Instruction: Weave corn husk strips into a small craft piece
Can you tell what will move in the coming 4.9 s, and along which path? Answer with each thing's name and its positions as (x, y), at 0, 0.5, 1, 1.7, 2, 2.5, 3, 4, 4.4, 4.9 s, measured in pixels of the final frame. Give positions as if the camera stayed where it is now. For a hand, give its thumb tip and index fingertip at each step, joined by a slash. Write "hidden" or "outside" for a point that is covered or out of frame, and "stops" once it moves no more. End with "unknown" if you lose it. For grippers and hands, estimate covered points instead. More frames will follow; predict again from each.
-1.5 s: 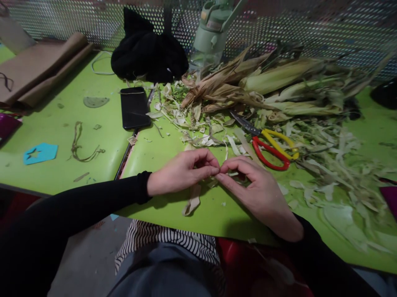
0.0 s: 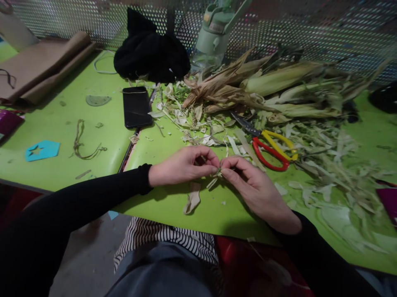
woven corn husk craft piece: (218, 174) (221, 172) (221, 175) (212, 170) (214, 169) (217, 166) (221, 165) (222, 183) (226, 183) (224, 187)
left hand: (220, 170)/(217, 169) (223, 174)/(219, 171) (223, 174)/(220, 173) (207, 168)/(208, 168) (207, 166)/(208, 167) (203, 162)/(204, 164) (210, 166)/(208, 169) (214, 182)/(205, 181) (221, 172)/(213, 177) (220, 167)/(215, 176)
right hand: (220, 166)/(221, 173) (223, 165)/(223, 170) (224, 170)/(224, 174) (216, 168)/(212, 166) (217, 170)/(216, 170) (223, 171)/(221, 170) (234, 166)/(230, 166) (236, 183)/(240, 193) (239, 175)/(237, 186) (233, 175)/(232, 187)

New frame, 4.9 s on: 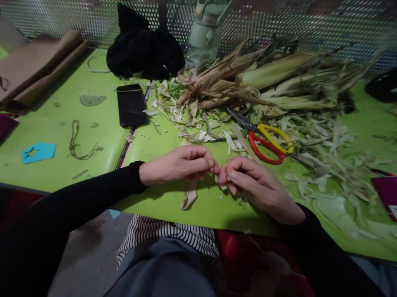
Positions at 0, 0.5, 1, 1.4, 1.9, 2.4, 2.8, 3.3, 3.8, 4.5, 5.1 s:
woven corn husk craft piece: (220, 181) (223, 177) (218, 165) (221, 173) (219, 178) (218, 179) (209, 175) (207, 181) (219, 190) (213, 178) (213, 183)
left hand: (216, 162)/(211, 171) (220, 173)/(216, 174) (219, 158)/(218, 152) (219, 168)/(219, 163) (221, 170)/(219, 168) (228, 171)/(215, 168) (218, 160)/(211, 162) (221, 173)/(215, 167) (225, 188)/(219, 179) (220, 170)/(214, 165) (226, 177)/(214, 169)
right hand: (229, 169)/(228, 181) (222, 166)/(218, 169) (214, 167)/(215, 163) (222, 163)/(223, 162) (220, 165)/(222, 164) (219, 167)/(223, 165) (217, 170)/(221, 171) (223, 172)/(224, 175) (218, 172)/(221, 169) (218, 168)/(219, 168) (220, 171)/(221, 175)

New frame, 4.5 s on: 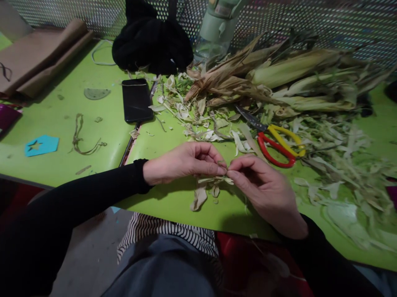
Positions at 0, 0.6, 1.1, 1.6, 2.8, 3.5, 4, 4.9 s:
woven corn husk craft piece: (220, 180) (220, 185) (224, 180) (225, 176) (225, 194) (231, 176) (213, 178) (211, 175)
left hand: (228, 172)/(222, 166) (235, 180)/(222, 171) (230, 177)/(220, 167) (226, 172)/(222, 160) (234, 190)/(228, 184) (242, 184)/(227, 177) (214, 187)/(207, 183) (218, 174)/(209, 168)
right hand: (225, 170)/(226, 169) (227, 173)/(229, 178) (228, 174)/(230, 174) (227, 173)/(229, 175) (226, 170)/(228, 175) (233, 163)/(235, 170) (214, 174)/(214, 178) (213, 167)/(214, 171)

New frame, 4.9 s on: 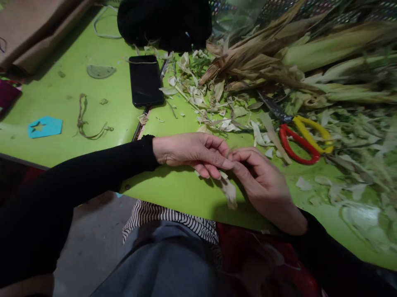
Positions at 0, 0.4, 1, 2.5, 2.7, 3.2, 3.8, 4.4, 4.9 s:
woven corn husk craft piece: (227, 169) (228, 170) (227, 172) (235, 173) (234, 168) (234, 173) (234, 174) (235, 174) (234, 168)
left hand: (238, 169)/(226, 161) (231, 179)/(229, 168) (217, 168)/(223, 169) (246, 166)/(243, 171) (242, 158)/(237, 164) (235, 157)/(232, 154) (228, 165)/(230, 158) (235, 171)/(237, 151) (237, 163)/(236, 145)
right hand: (230, 160)/(230, 165) (232, 160)/(230, 159) (219, 189)/(225, 173) (235, 162)/(231, 167) (236, 163)/(238, 169) (237, 166)/(243, 172) (231, 170)/(240, 176) (249, 156)/(246, 151) (238, 161)/(235, 161)

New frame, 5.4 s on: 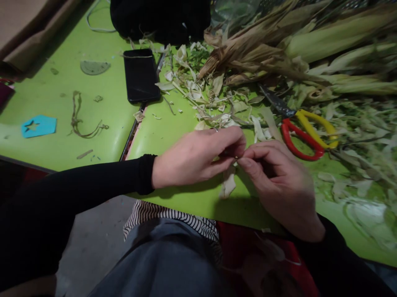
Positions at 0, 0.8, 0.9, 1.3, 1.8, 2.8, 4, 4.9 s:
left hand: (232, 159)/(236, 155) (235, 152)/(236, 155) (234, 153)/(235, 155) (233, 159)/(232, 161) (237, 157)/(238, 154) (230, 156)/(238, 154) (237, 164)/(226, 175) (233, 147)/(222, 156)

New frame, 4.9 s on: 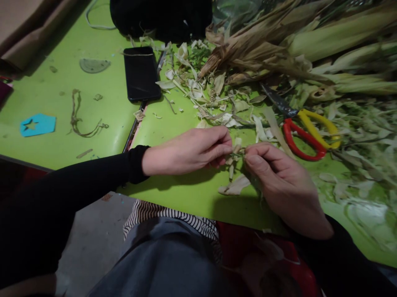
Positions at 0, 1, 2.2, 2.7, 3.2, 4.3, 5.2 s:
woven corn husk craft piece: (236, 157) (252, 146) (250, 158) (247, 162) (240, 161) (247, 165) (246, 172)
left hand: (235, 147)/(223, 156) (249, 162)/(231, 140) (260, 156)/(245, 151) (260, 163)/(243, 159) (262, 144)/(238, 153) (241, 161)/(232, 159) (239, 168)/(233, 165)
right hand: (243, 153)/(243, 162) (269, 136)/(260, 145) (255, 151)/(253, 152) (256, 148)/(255, 152) (239, 159)/(250, 150) (237, 162)/(255, 153) (235, 166)/(246, 160)

